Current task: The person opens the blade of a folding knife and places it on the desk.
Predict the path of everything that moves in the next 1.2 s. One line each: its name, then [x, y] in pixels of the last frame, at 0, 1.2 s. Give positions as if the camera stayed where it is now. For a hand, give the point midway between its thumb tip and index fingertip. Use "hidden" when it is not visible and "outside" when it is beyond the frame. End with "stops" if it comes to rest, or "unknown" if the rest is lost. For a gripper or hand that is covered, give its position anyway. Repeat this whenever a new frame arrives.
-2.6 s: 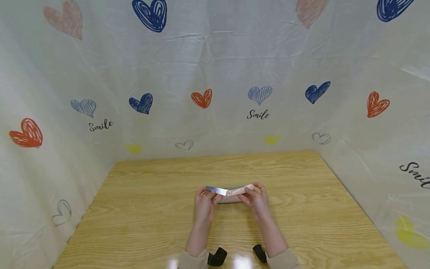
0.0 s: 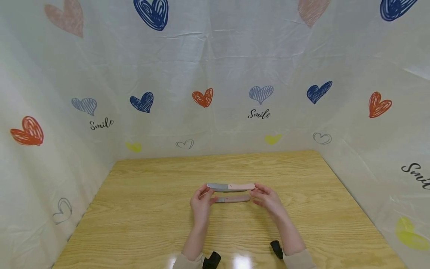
pink-handled folding knife: [231, 187] [229, 206]
left hand: [208, 189] [203, 212]
right hand: [252, 190] [250, 211]

